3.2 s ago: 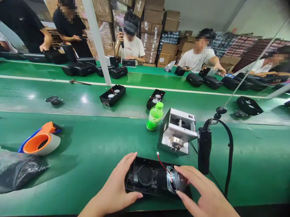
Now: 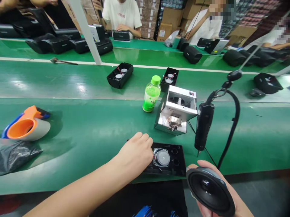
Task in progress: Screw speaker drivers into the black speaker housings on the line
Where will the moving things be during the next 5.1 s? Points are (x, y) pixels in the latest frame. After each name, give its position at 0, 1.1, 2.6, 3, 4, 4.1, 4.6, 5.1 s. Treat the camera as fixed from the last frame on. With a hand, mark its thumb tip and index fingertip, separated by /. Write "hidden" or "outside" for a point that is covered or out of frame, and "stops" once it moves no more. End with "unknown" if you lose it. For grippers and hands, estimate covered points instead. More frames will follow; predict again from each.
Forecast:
round speaker driver: (210, 190) (167, 156) (138, 155) (137, 153) (144, 153) stops
left hand: (143, 150)/(142, 159) (145, 171)/(150, 165) (138, 173)/(127, 141) (132, 160)/(133, 148) (142, 156)/(146, 155) (142, 156)/(146, 155) (141, 159)/(145, 156) (149, 157)/(153, 153)
right hand: outside/(200, 163) (175, 163)/(169, 146) (145, 160)/(139, 154) (174, 156)/(167, 152) (169, 159)/(163, 154) (169, 159)/(163, 154) (169, 160)/(163, 153) (199, 141)/(211, 128)

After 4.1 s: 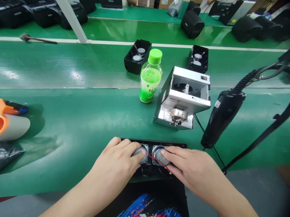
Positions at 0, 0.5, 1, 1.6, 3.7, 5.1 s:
black electric screwdriver: (222, 118) (222, 118) (222, 118) (268, 129) (252, 145) hidden
left hand: (139, 157)/(143, 155) (137, 159)/(143, 156) (147, 159)/(151, 155) (156, 160)/(163, 150) (163, 163)/(163, 151) (165, 165)/(162, 151)
right hand: (171, 161)/(163, 154) (170, 162)/(163, 153) (209, 141)/(231, 126) (284, 132)/(250, 115) (260, 145)/(220, 117) unknown

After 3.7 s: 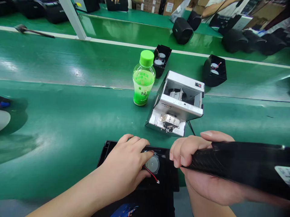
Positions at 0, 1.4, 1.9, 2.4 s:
black electric screwdriver: (240, 166) hidden (262, 103) hidden

